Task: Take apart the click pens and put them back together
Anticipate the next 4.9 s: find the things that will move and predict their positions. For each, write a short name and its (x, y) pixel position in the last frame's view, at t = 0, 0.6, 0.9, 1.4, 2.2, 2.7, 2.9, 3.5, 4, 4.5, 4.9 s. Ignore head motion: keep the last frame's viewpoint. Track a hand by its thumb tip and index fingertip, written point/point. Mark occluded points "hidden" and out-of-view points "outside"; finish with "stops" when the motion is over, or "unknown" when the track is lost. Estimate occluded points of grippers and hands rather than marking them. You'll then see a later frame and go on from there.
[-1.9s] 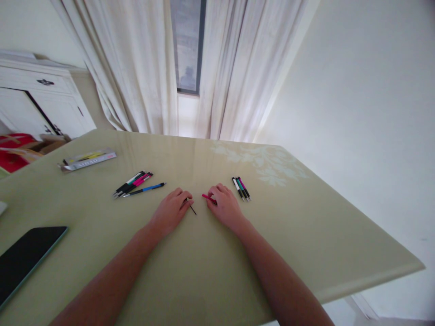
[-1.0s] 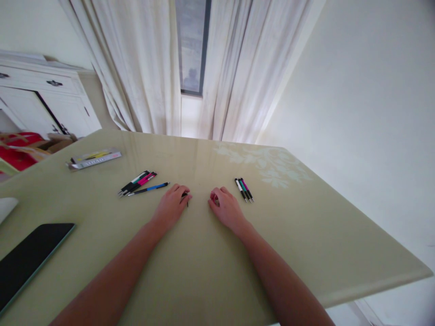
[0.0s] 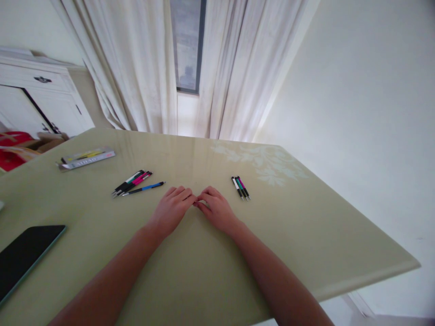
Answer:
black pen grip section with tip: hidden hidden hidden hidden (184, 199) (178, 193) (193, 199) (202, 196) stops
left hand: (192, 203)/(194, 203) (187, 197)/(193, 197) (195, 196)/(195, 197) (189, 195)/(188, 199) (193, 198)/(189, 202) (191, 186)/(195, 189) (195, 189)/(198, 190) (187, 188)/(190, 192) (186, 187)/(187, 194) (187, 189)/(173, 203) (186, 192)/(176, 202)
right hand: (196, 203)/(195, 203) (197, 203)/(197, 203) (197, 201)/(198, 201) (198, 201)/(199, 199) (197, 202)/(198, 201) (193, 205)/(195, 203) (193, 204)/(195, 207) (202, 202)/(206, 206) (210, 189)/(214, 198) (212, 189)/(217, 196) (206, 194)/(208, 195)

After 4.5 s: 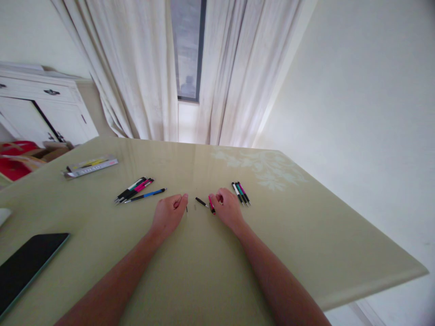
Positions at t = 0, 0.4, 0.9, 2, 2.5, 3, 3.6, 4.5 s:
left hand: (187, 195)/(174, 210) (187, 198)/(177, 209) (187, 203)/(188, 201) (188, 199)/(196, 198) (189, 202)/(200, 199) (193, 203)/(201, 202) (187, 201)/(191, 200) (184, 200)/(193, 198)
right hand: (212, 195)/(217, 203) (206, 200)/(208, 201) (194, 214)/(192, 211) (205, 200)/(200, 194) (204, 200)/(200, 194) (201, 202)/(200, 197) (202, 205)/(202, 200) (204, 200)/(200, 199)

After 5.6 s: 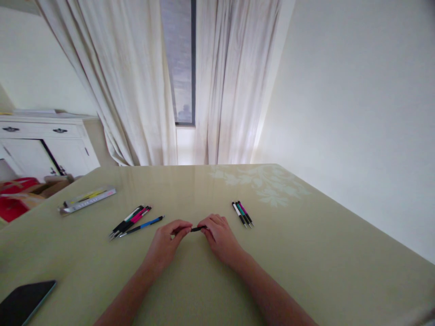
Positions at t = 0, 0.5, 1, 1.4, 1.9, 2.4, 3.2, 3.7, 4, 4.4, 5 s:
pink click pen (barrel): hidden (211, 232) (212, 225) (209, 223) (210, 221) (206, 229) stops
thin ink refill: (180, 234) (178, 225) (181, 216) (185, 221) (188, 224) (192, 231) hidden hidden hidden hidden hidden
black pen grip section with tip: (196, 229) (197, 226) (188, 232) (175, 230) (178, 232) (180, 232) (181, 229) (193, 226) stops
left hand: (190, 227)/(193, 227) (189, 223)/(186, 219) (189, 217)/(188, 214) (190, 222)/(192, 222) (192, 225)/(195, 224) (196, 228)/(194, 226) (195, 228)/(195, 224) (191, 220)/(191, 222) (190, 221)/(190, 221) (189, 222)/(188, 226) (190, 223)/(189, 228)
right hand: (203, 228)/(197, 227) (199, 229)/(196, 226) (204, 225)/(208, 222) (208, 229)/(204, 223) (207, 224)/(202, 220) (203, 230)/(197, 230) (200, 230)/(197, 230) (201, 225)/(198, 226) (202, 225)/(200, 227) stops

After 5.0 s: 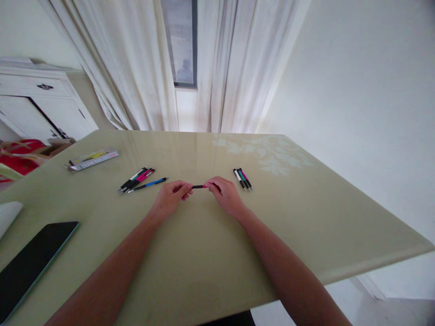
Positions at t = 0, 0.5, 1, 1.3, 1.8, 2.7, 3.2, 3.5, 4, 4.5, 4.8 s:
pink click pen (barrel): (208, 187) (208, 186) (211, 184) (213, 182) (214, 179) (244, 174) stops
black pen grip section with tip: (197, 187) (197, 186) (199, 185) (200, 185) (198, 187) (235, 185) (252, 184) stops
blue click pen (barrel): (156, 182) (156, 182) (156, 182) (156, 182) (156, 182) (188, 181) (187, 179) (205, 184) stops
black pen grip section with tip: (139, 187) (139, 187) (139, 187) (139, 187) (139, 187) (176, 185) (196, 190) (189, 192) (192, 187) (189, 189) (192, 190)
left hand: (193, 185)/(192, 189) (193, 183)/(193, 185) (195, 187)/(194, 185) (198, 189)/(196, 185) (201, 189)/(199, 187) (188, 182)/(189, 180) (193, 182)/(192, 176) (201, 191)/(204, 188) (191, 184)/(194, 192) (196, 187)/(194, 191) (196, 187)/(196, 193)
right hand: (207, 184)/(205, 188) (206, 184)/(205, 188) (209, 179)/(210, 184) (210, 176)/(210, 175) (205, 181)/(204, 182) (235, 170)/(236, 175) (198, 195)/(199, 199) (202, 185)/(206, 190) (207, 181)/(207, 189) stops

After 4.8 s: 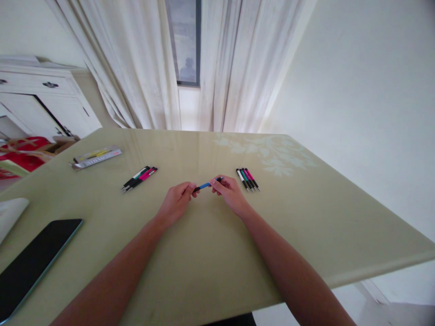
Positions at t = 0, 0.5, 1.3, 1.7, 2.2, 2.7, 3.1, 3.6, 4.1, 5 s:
blue click pen (barrel): (209, 184) (209, 184) (210, 183) (216, 176) (216, 176) (218, 174) (217, 174) (211, 182) (211, 182) (218, 179)
black pen grip section with tip: (196, 189) (187, 192) (187, 191) (183, 186) (183, 187) (192, 189) (191, 185) (191, 180) (189, 180) (185, 192)
left hand: (198, 186)/(198, 192) (198, 187)/(199, 192) (200, 189)/(200, 187) (190, 183)/(193, 183) (191, 183)/(189, 189) (201, 188)/(200, 186) (206, 183)/(206, 186) (203, 175)/(202, 175) (204, 175)/(202, 176) (193, 189)/(191, 189)
right hand: (210, 180)/(211, 188) (210, 181)/(211, 188) (211, 179)/(210, 185) (218, 175)/(217, 176) (218, 177)/(220, 176) (220, 174)/(217, 173) (218, 176)/(214, 174) (210, 183)/(206, 181) (209, 183)/(207, 180) (215, 184)/(217, 182)

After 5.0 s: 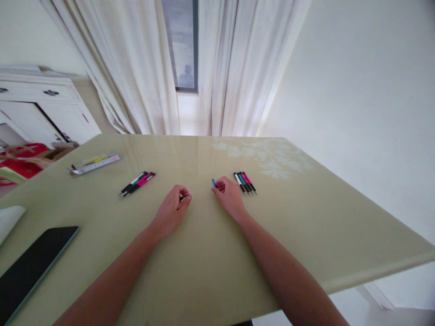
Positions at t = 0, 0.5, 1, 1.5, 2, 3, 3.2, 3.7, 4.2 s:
black pen grip section with tip: (181, 197) (188, 200) (177, 195) (182, 198) (189, 203) (197, 208) (194, 207) stops
thin ink refill: hidden (194, 197) (202, 186) (196, 191) (196, 191) (196, 191) (189, 191) stops
left hand: (190, 194)/(188, 194) (193, 200)/(194, 201) (185, 192)/(185, 195) (191, 196)/(191, 199) (194, 202)/(196, 200) (199, 208)/(203, 208) (198, 207)/(200, 208) (195, 204)/(197, 205) (196, 204)/(198, 204)
right hand: (212, 188)/(215, 186) (198, 196)/(198, 198) (214, 183)/(214, 188) (202, 197)/(207, 201) (196, 204)/(196, 204) (206, 196)/(205, 197) (206, 198)/(204, 199) (205, 199)/(201, 199) (204, 200)/(198, 199)

